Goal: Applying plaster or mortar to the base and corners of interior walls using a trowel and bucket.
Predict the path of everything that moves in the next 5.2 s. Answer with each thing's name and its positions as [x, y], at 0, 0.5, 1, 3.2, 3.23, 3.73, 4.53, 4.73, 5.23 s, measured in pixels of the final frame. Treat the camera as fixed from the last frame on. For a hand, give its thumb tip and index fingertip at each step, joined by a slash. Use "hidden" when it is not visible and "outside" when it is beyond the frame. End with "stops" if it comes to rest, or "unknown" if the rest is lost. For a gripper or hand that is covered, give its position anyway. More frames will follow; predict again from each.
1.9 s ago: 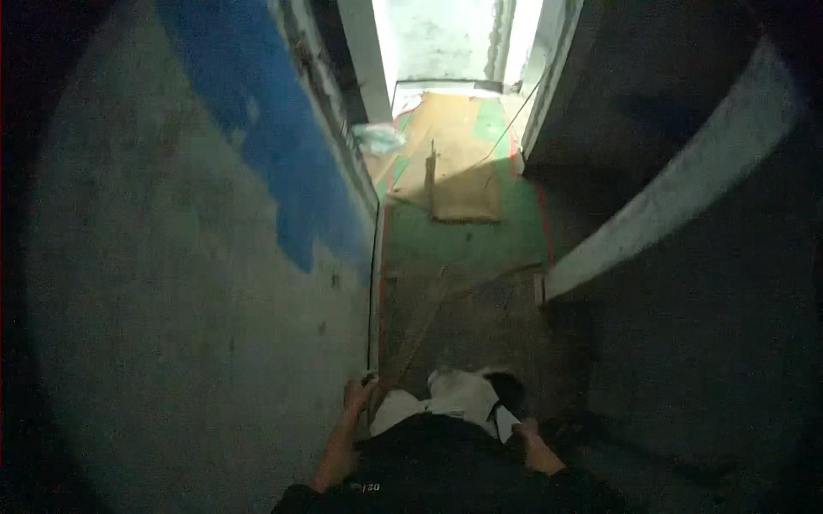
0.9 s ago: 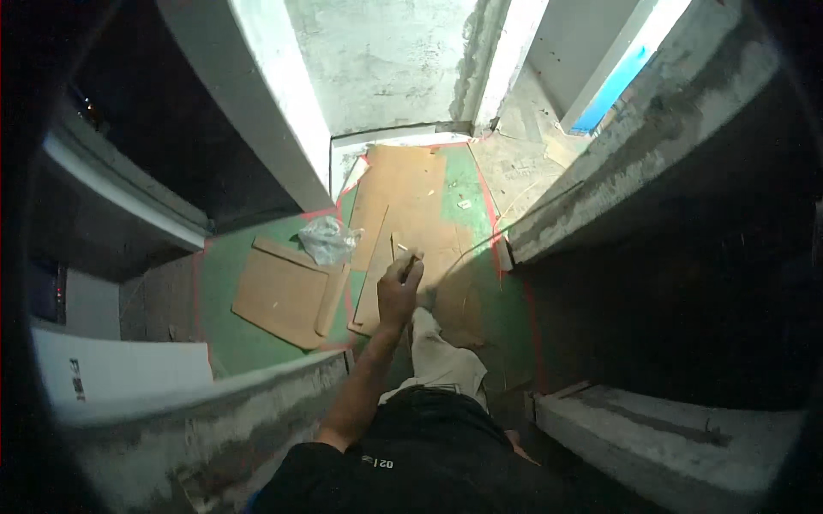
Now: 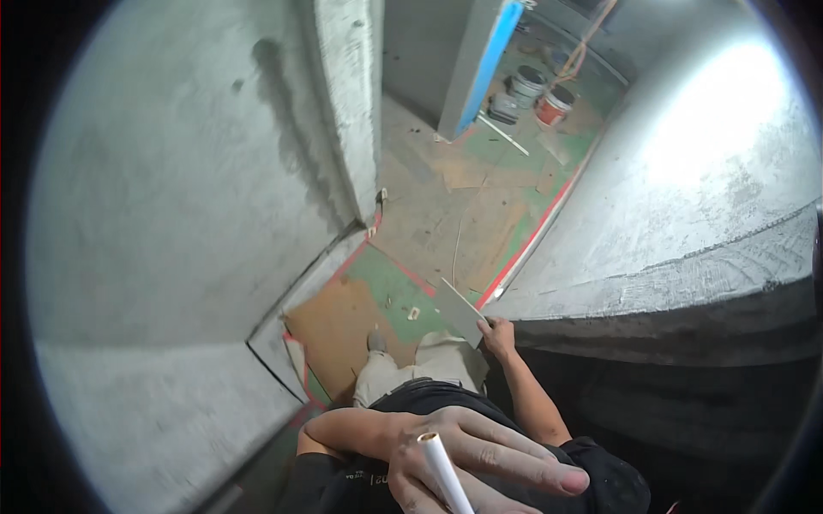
rectangular grey tile: [460, 310] [469, 204] [435, 162] [551, 83] [550, 83] [554, 81] [547, 102] [543, 101] [541, 95]
wooden-handled metal trowel: hidden hidden hidden [565, 103] [560, 105] [557, 103] [548, 109] [543, 109] [556, 94]
white cigarette: [445, 473] [590, 62] stops
left hand: outside [468, 190]/[455, 171] [445, 141]/[437, 162] [544, 77]/[547, 84] [543, 76]/[545, 84] [549, 76]/[550, 86] [539, 99]/[544, 104] [534, 96]/[541, 103] [532, 91]/[538, 97]
right hand: [478, 322]/[483, 319] [484, 224]/[484, 224] [476, 166]/[475, 173] [571, 103]/[576, 110] [567, 106]/[571, 113] [566, 105]/[565, 107] [547, 113]/[548, 116] [544, 112]/[543, 116] [565, 93]/[566, 96]

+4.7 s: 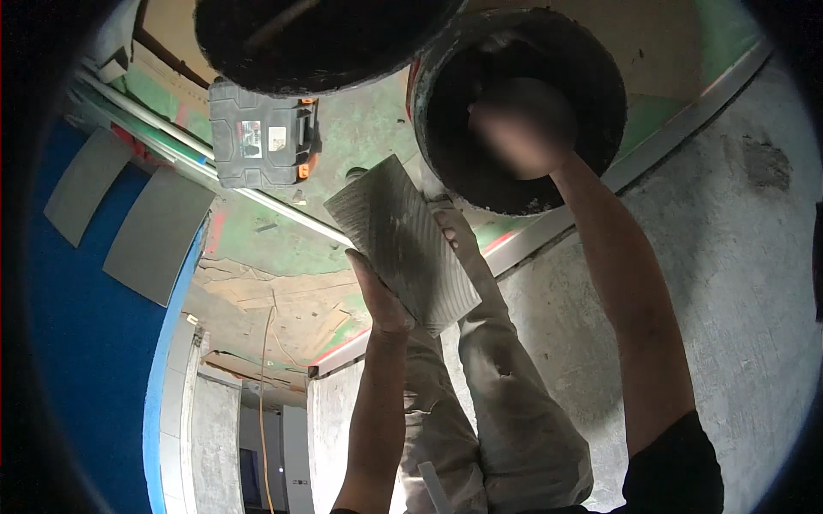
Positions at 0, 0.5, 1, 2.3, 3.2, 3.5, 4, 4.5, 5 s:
rectangular grey tile: [403, 244] [399, 216] [449, 202] [381, 235] [392, 185] [389, 193] [388, 219] [388, 263] [419, 309]
wooden-handled metal trowel: [495, 80] [536, 175] [515, 289] [526, 75] [606, 235] [534, 297] [558, 178] [585, 195] [491, 203]
left hand: [347, 247]/[411, 208] [331, 220]/[404, 174] [380, 188]/[469, 150] [326, 223]/[366, 189] [320, 191]/[385, 140] [313, 193]/[388, 127] [321, 210]/[380, 165] [333, 248]/[382, 215] [377, 271]/[434, 266]
right hand: [481, 119]/[482, 115] [575, 242]/[567, 250] [485, 366]/[497, 355] [505, 109]/[517, 110] [593, 366]/[577, 339] [513, 371]/[520, 342] [563, 236]/[572, 219] [622, 280]/[618, 274] [573, 264]/[572, 233]

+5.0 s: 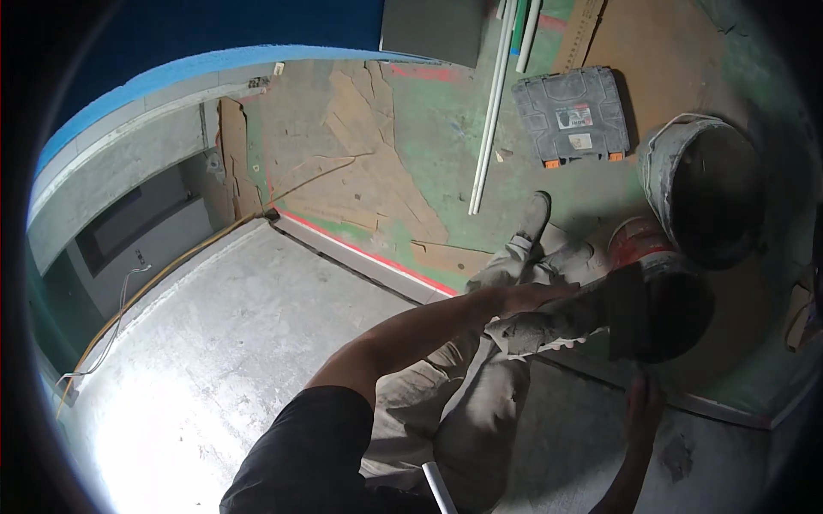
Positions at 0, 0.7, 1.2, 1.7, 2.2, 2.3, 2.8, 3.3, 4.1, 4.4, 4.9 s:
rectangular grey tile: [556, 321] [577, 297] [577, 310] [564, 306] [571, 303] [581, 299] outside hidden hidden hidden hidden
wooden-handled metal trowel: [630, 321] [605, 354] [627, 348] [571, 368] [638, 342] [616, 356] [653, 493] hidden hidden hidden hidden
left hand: [576, 284]/[587, 313] [582, 252]/[613, 285] [587, 271]/[612, 295] [575, 268]/[599, 291] [575, 260]/[600, 282] [578, 256]/[600, 271] outside unknown
right hand: [638, 377]/[637, 367] [592, 393]/[578, 395] [637, 407]/[640, 396] [604, 405]/[609, 400] [624, 390]/[612, 394] [601, 393]/[590, 400] outside unknown

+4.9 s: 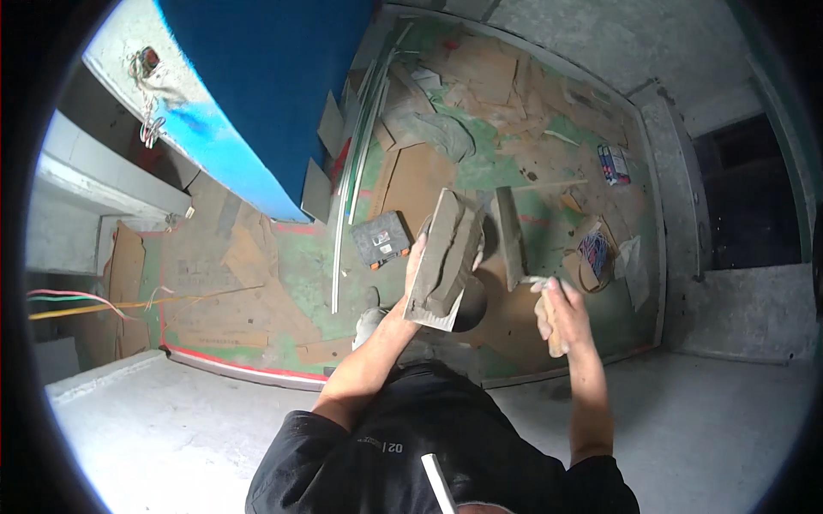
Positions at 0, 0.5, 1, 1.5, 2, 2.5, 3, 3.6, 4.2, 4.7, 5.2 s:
rectangular grey tile: [445, 260] [446, 248] [414, 272] [356, 320] [299, 293] [277, 267] [277, 254] [258, 262] [260, 265] [264, 265] [261, 272]
wooden-handled metal trowel: [511, 242] [473, 292] [498, 308] [478, 298] [452, 337] hidden hidden hidden [442, 335] stops
left hand: [423, 234]/[457, 224] [421, 226]/[458, 210] [394, 251]/[428, 238] [335, 305]/[354, 304] [300, 280]/[317, 282] [270, 253]/[281, 252] [270, 244]/[282, 241] [246, 258]/[257, 248] [250, 259]/[261, 250] [253, 260]/[263, 251] [250, 267]/[260, 258]
right hand: [552, 280]/[535, 291] [522, 324]/[520, 324] [512, 332]/[512, 341] [461, 324]/[454, 334] [456, 364]/[460, 371] [381, 287]/[381, 284] [328, 260]/[325, 251] [274, 243]/[274, 227] [298, 241]/[303, 229] [302, 241]/[309, 231] [281, 226]/[285, 222]

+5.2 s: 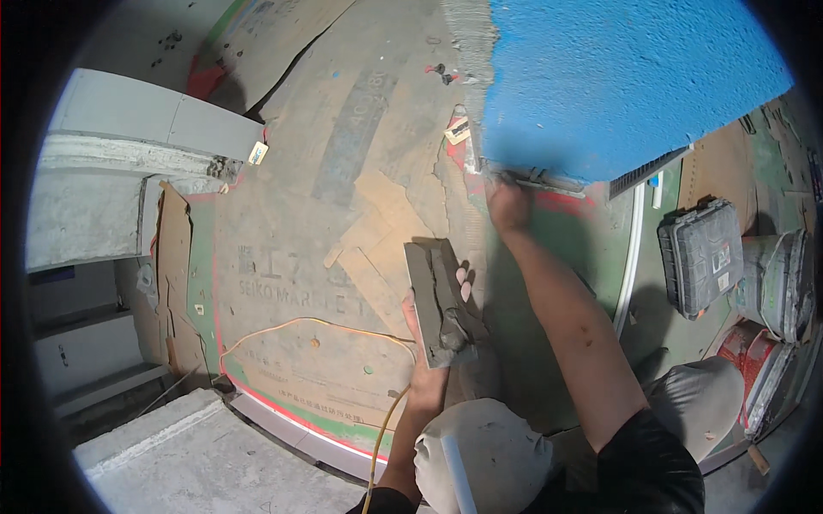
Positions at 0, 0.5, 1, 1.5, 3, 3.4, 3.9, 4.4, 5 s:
rectangular grey tile: [440, 303] [435, 311] [429, 310] [442, 301] [468, 331] [465, 333] [461, 333] [468, 330] [462, 323]
small dark shim strip: hidden hidden [575, 244] [579, 273] [485, 186] [478, 184] [482, 187] [553, 202] [566, 203]
left hand: [409, 290]/[438, 264] [413, 298]/[455, 273] [401, 299]/[434, 272] [414, 289]/[448, 259] [451, 311]/[480, 295] [443, 319]/[473, 300] [443, 317]/[473, 301] [450, 310]/[478, 293] [440, 307]/[475, 289]
right hand: [486, 184]/[493, 176] [484, 178]/[486, 183] [559, 257]/[565, 247] [589, 290]/[595, 282] [492, 198]/[497, 183] [482, 194]/[486, 180] [483, 202]/[483, 192] [556, 210]/[559, 198] [559, 211]/[560, 202]

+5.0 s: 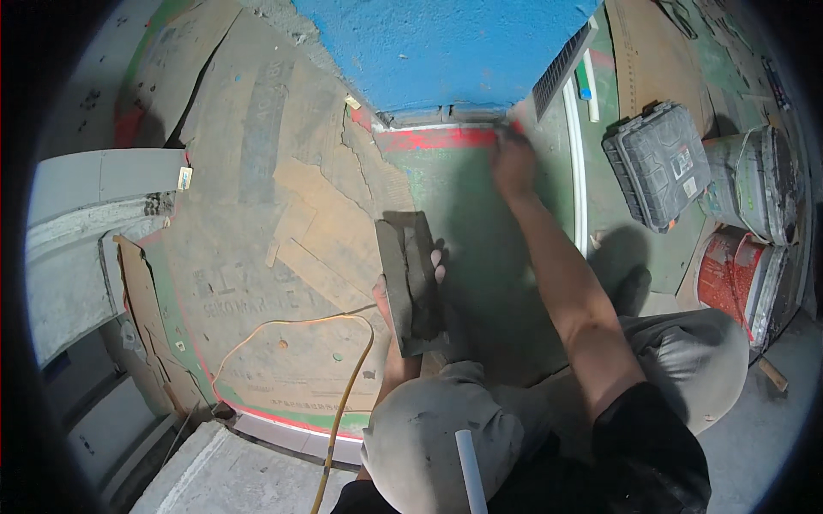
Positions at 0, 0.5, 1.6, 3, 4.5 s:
rectangular grey tile: [411, 284] [425, 282] [427, 236] [459, 141] [449, 118]
small dark shim strip: [499, 134] [467, 123] [545, 148] hidden hidden
left hand: [384, 272]/[417, 245] [389, 272]/[422, 243] [394, 222]/[427, 192] [385, 147]/[405, 136] [419, 117]/[404, 113]
right hand: [493, 144]/[492, 133] [469, 148]/[467, 137] [540, 165]/[546, 162] [528, 132]/[519, 132] [522, 113]/[508, 128]

